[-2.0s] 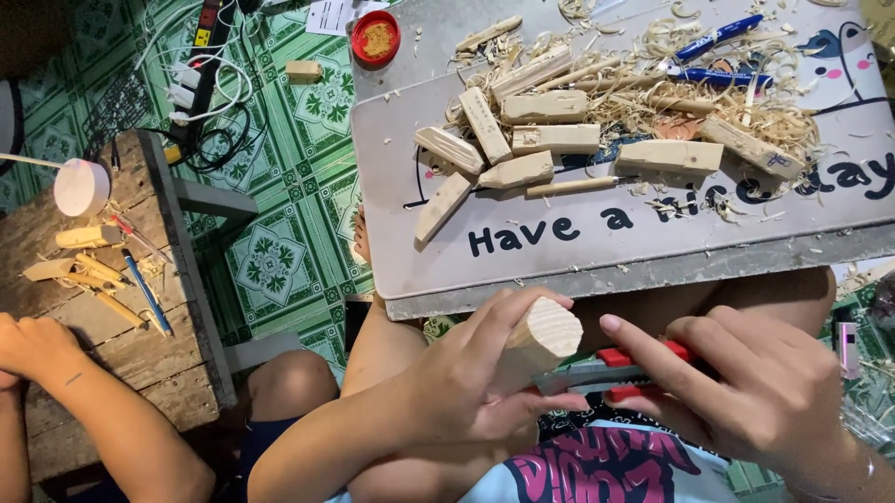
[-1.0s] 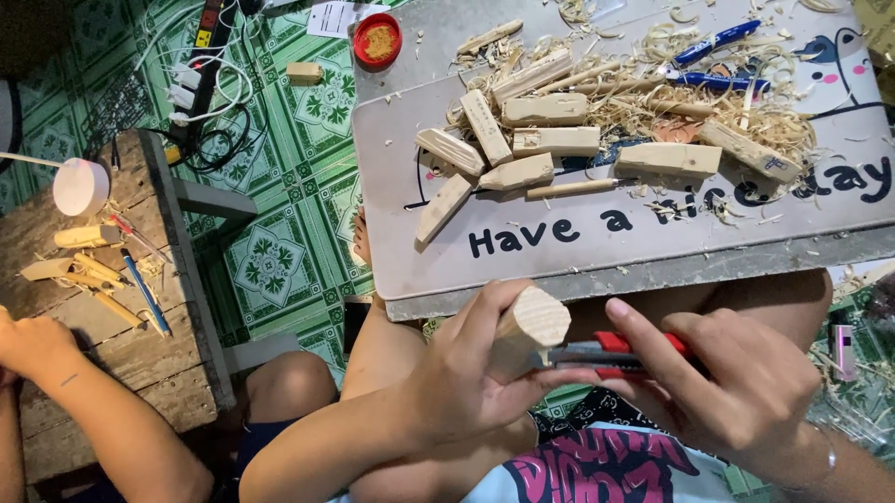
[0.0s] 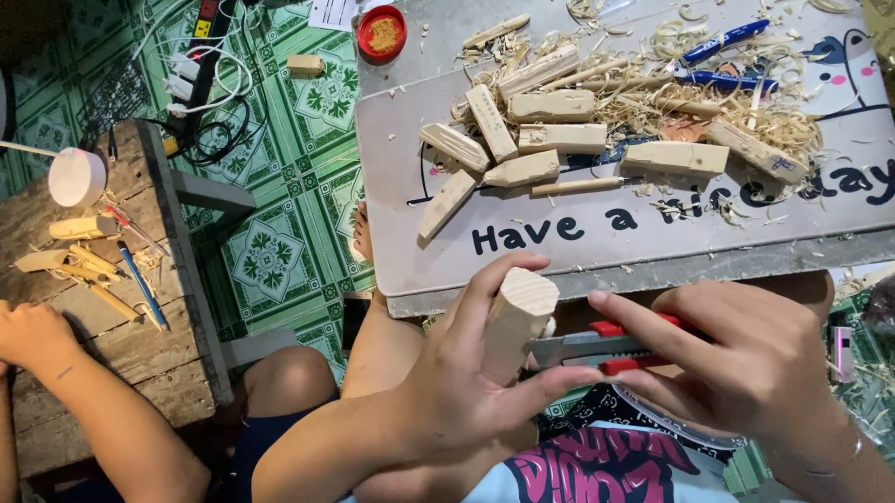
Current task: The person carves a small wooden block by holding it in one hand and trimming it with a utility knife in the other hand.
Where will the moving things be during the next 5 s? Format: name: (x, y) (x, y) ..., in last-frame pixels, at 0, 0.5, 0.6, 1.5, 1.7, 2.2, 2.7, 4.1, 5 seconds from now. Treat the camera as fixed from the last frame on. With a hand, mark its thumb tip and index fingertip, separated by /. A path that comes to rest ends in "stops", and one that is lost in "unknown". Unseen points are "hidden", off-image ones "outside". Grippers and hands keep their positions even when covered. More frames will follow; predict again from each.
red utility knife: (611, 347) (614, 346) (612, 340) (608, 337) (607, 333) (645, 309) (610, 333) (600, 350) (601, 348)
left hand: (580, 381)/(539, 257) (579, 381)/(544, 268) (578, 372)/(543, 265) (571, 370)/(530, 275) (571, 363)/(526, 279) (587, 381)/(523, 272) (574, 367)/(532, 264) (574, 389)/(536, 274) (568, 385)/(539, 282)
right hand: (610, 365)/(604, 302) (610, 362)/(607, 295) (611, 352)/(610, 290) (607, 350)/(604, 287) (604, 343)/(602, 284) (629, 327)/(648, 254) (606, 350)/(599, 284) (599, 367)/(587, 305) (598, 360)/(592, 299)

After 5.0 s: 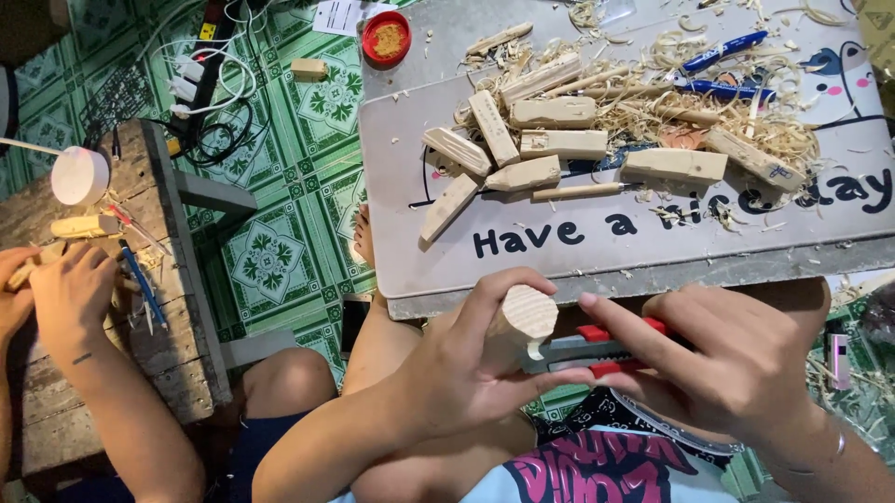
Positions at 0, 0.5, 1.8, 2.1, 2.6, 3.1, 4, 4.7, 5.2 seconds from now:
faceted wooden block: (519, 328) (516, 308) (513, 324) (515, 325) (514, 321) (510, 322) (516, 318) (513, 321) (507, 323)
red utility knife: (601, 349) (600, 324) (598, 352) (595, 359) (590, 350) (590, 349) (592, 343) (594, 347) (592, 338)
left hand: (570, 386)/(541, 283) (568, 348)/(538, 268) (588, 402)/(536, 275) (583, 403)/(539, 274) (578, 386)/(533, 275) (577, 386)/(535, 273) (575, 378)/(530, 274) (575, 382)/(534, 276) (575, 370)/(517, 282)
right hand: (599, 361)/(593, 301) (581, 331)/(593, 274) (594, 373)/(586, 302) (598, 374)/(584, 308) (588, 358)/(585, 298) (592, 363)/(579, 297) (596, 358)/(588, 293) (598, 366)/(584, 299) (586, 347)/(589, 288)

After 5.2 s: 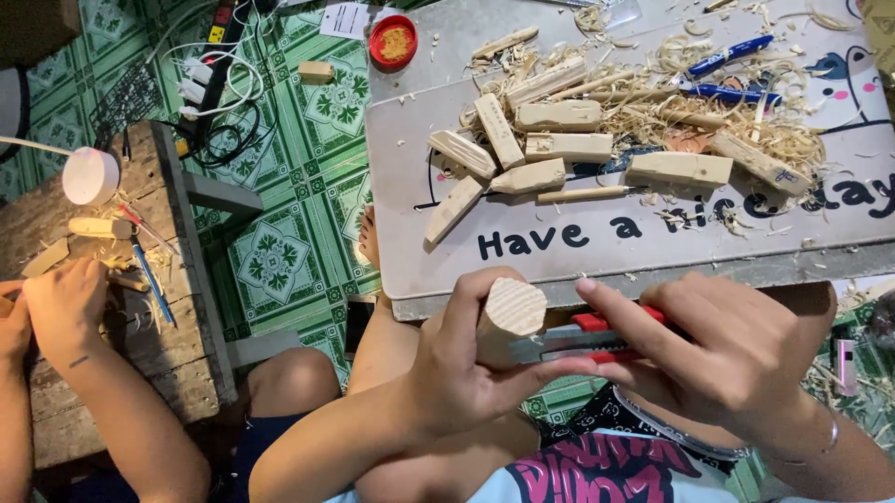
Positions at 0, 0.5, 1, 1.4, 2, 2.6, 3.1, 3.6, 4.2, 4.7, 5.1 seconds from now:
faceted wooden block: (508, 323) (515, 322) (516, 320) (521, 327) (518, 320) (515, 318) (517, 319) (516, 306) (506, 302) (512, 318) (534, 332)
red utility knife: (593, 338) (611, 343) (596, 345) (600, 350) (597, 344) (596, 343) (599, 343) (594, 329) (592, 313) (643, 300) (652, 321)
left hand: (575, 370)/(518, 282) (587, 402)/(533, 283) (579, 376)/(545, 272) (580, 385)/(548, 279) (580, 377)/(543, 273) (578, 377)/(533, 270) (579, 376)/(541, 269) (576, 358)/(537, 260) (567, 333)/(524, 264) (565, 367)/(541, 267) (561, 378)/(554, 262)
right hand: (587, 347)/(590, 288) (607, 362)/(606, 287) (598, 365)/(590, 296) (603, 371)/(589, 300) (599, 363)/(588, 292) (601, 362)/(588, 290) (606, 363)/(588, 289) (600, 346)/(581, 282) (582, 323)/(587, 263) (609, 328)/(627, 249) (631, 351)/(638, 270)

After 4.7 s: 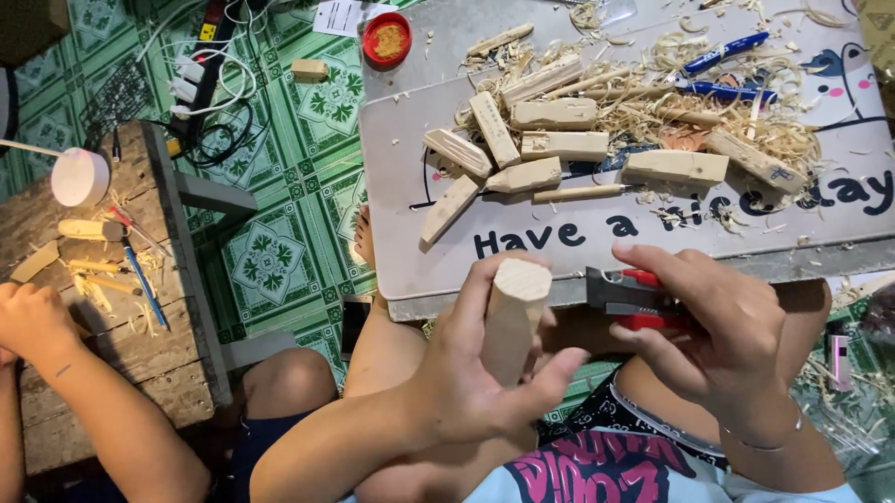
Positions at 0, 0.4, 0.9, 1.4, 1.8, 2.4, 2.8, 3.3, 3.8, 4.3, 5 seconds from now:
faceted wooden block: (513, 317) (536, 331) (530, 341) (530, 338) (527, 331) (524, 324) (520, 321) (517, 321) (517, 328) stops
red utility knife: (643, 299) (653, 320) (623, 362) (604, 362) (604, 348) (602, 341) (602, 335) (612, 335) (602, 358) (604, 364) (605, 367)
left hand: (566, 366)/(542, 266) (563, 377)/(555, 261) (587, 412)/(551, 275) (578, 396)/(547, 274) (583, 379)/(553, 283) (582, 363)/(543, 277) (582, 359)/(535, 274) (594, 380)/(538, 251) (597, 394)/(547, 267) (597, 406)/(551, 259) (597, 405)/(549, 263)
right hand: (610, 327)/(628, 248) (631, 350)/(639, 269) (611, 396)/(609, 312) (602, 377)/(595, 310) (596, 366)/(597, 302) (597, 351)/(599, 293) (594, 343)/(603, 288) (596, 360)/(604, 285) (602, 381)/(592, 308) (605, 384)/(599, 315) (609, 384)/(600, 313)

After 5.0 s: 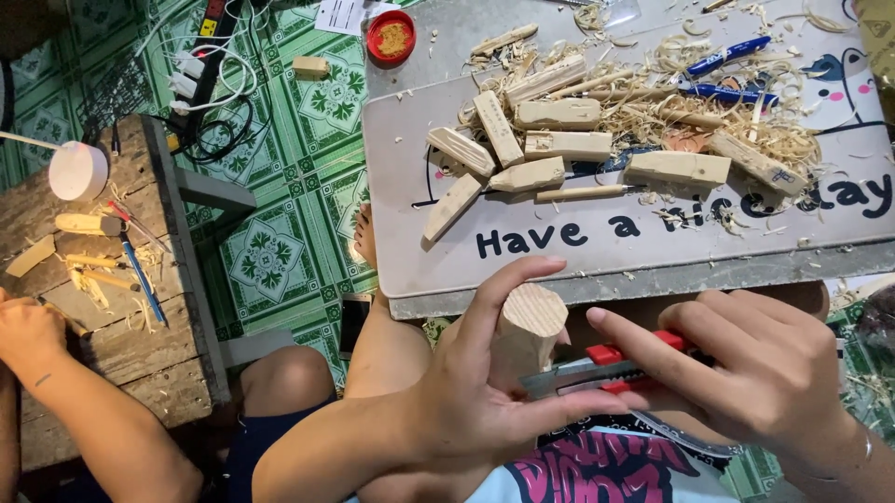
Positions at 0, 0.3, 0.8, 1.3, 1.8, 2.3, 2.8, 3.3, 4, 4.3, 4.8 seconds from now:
faceted wooden block: (524, 334) (525, 330) (522, 301) (520, 296) (522, 292) (521, 285) (516, 299) (518, 302) (524, 320) (531, 321) (529, 313)
red utility knife: (607, 369) (609, 365) (606, 325) (603, 317) (601, 309) (601, 303) (605, 280) (678, 284) (626, 337) (612, 338) (610, 331)
left hand: (601, 408)/(555, 264) (600, 404)/(552, 259) (588, 363)/(546, 236) (579, 348)/(539, 231) (575, 333)/(545, 244) (579, 325)/(539, 237) (569, 317)/(532, 253) (551, 326)/(526, 235) (549, 352)/(544, 255) (583, 394)/(551, 254) (582, 362)/(536, 257)
right hand: (611, 386)/(603, 315) (614, 380)/(610, 313) (606, 337)/(600, 274) (602, 333)/(596, 270) (598, 323)/(595, 261) (592, 310)/(604, 253) (587, 299)/(623, 230) (636, 306)/(671, 235) (596, 365)/(617, 290) (592, 364)/(604, 290) (592, 346)/(606, 281)

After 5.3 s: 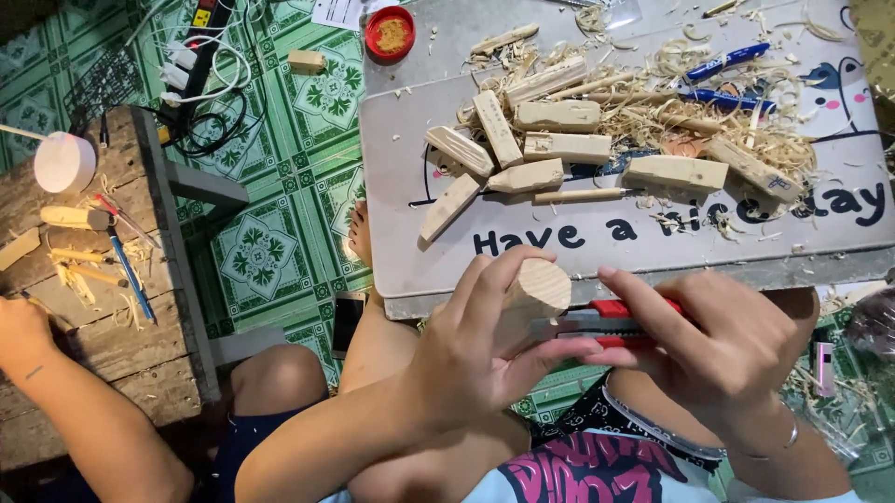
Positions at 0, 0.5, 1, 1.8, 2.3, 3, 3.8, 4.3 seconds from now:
faceted wooden block: (530, 305) (515, 295) (509, 294) (515, 294) (515, 292) (497, 296) (506, 283) (509, 287)
red utility knife: (610, 323) (604, 313) (596, 315) (600, 313) (605, 307) (613, 300) (600, 303) (604, 300)
left hand: (587, 349)/(536, 252) (578, 330)/(518, 242) (579, 338)/(527, 236) (574, 340)/(526, 240) (570, 328)/(525, 243) (583, 351)/(506, 246) (572, 334)/(517, 219) (572, 326)/(524, 236)
right hand: (590, 332)/(611, 269) (574, 320)/(604, 263) (578, 332)/(590, 269) (591, 324)/(599, 262) (585, 312)/(604, 259) (585, 323)/(611, 245) (583, 317)/(587, 257) (583, 311)/(594, 249)

